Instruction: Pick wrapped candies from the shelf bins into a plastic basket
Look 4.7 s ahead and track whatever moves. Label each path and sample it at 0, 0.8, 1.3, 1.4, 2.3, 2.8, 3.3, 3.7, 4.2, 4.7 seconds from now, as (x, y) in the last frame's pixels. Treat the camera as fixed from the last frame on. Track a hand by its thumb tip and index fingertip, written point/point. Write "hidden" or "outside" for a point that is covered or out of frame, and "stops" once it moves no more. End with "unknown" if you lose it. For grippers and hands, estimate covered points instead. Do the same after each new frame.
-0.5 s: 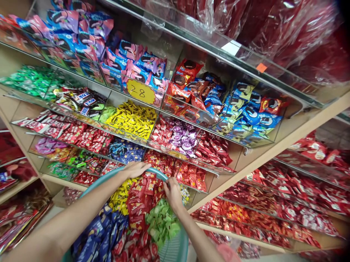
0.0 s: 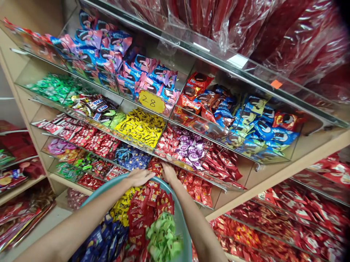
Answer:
teal plastic basket: (133, 226) (128, 237) (127, 238) (126, 239) (125, 240) (126, 239) (127, 237) (127, 236) stops
red wrapped candies: hidden (164, 179) (167, 192) (167, 193) (165, 192) (165, 196) (165, 196) (165, 202) hidden hidden
right hand: (164, 170)/(159, 163) (164, 183)/(163, 168) (170, 197)/(165, 192) (171, 197)/(166, 193) (167, 201)/(163, 187) (163, 201)/(160, 187) (163, 202)/(161, 181) (160, 193)/(161, 174) (153, 167)/(158, 170) (153, 167)/(159, 168)

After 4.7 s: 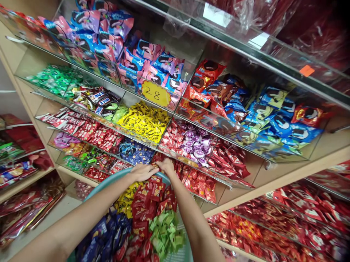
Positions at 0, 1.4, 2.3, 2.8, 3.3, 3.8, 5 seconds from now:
red wrapped candies: hidden hidden (164, 168) (161, 168) (164, 168) (173, 180) (173, 186)
right hand: (157, 162)/(162, 163) (169, 197)/(169, 190) (162, 173)/(161, 168) (158, 169)/(160, 170) (161, 166)/(165, 167) (179, 182)/(182, 183) (176, 181)/(175, 183)

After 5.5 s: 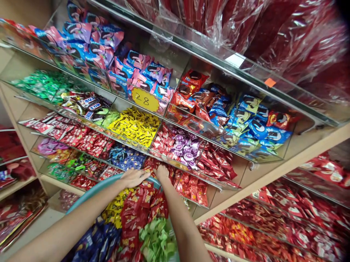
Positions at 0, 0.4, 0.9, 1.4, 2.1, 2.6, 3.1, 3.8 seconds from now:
teal plastic basket: (125, 231) (124, 230) (120, 243) (118, 245) (119, 243) (122, 239) (122, 241) (117, 245)
red wrapped candies: hidden (156, 173) (162, 184) (159, 192) (159, 196) hidden hidden hidden
right hand: (155, 170)/(158, 169) (154, 171)/(159, 171) (162, 180)/(166, 183) (154, 185)/(158, 189) (165, 175)/(167, 181) (151, 177)/(158, 177) (156, 175)/(160, 177) (145, 203)/(147, 195)

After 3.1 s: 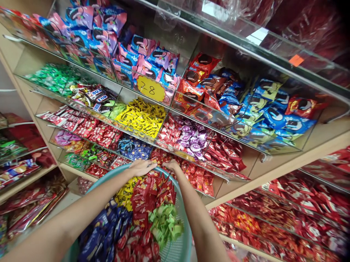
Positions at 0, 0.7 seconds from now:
right hand: (162, 165)/(166, 167) (152, 190)/(154, 183)

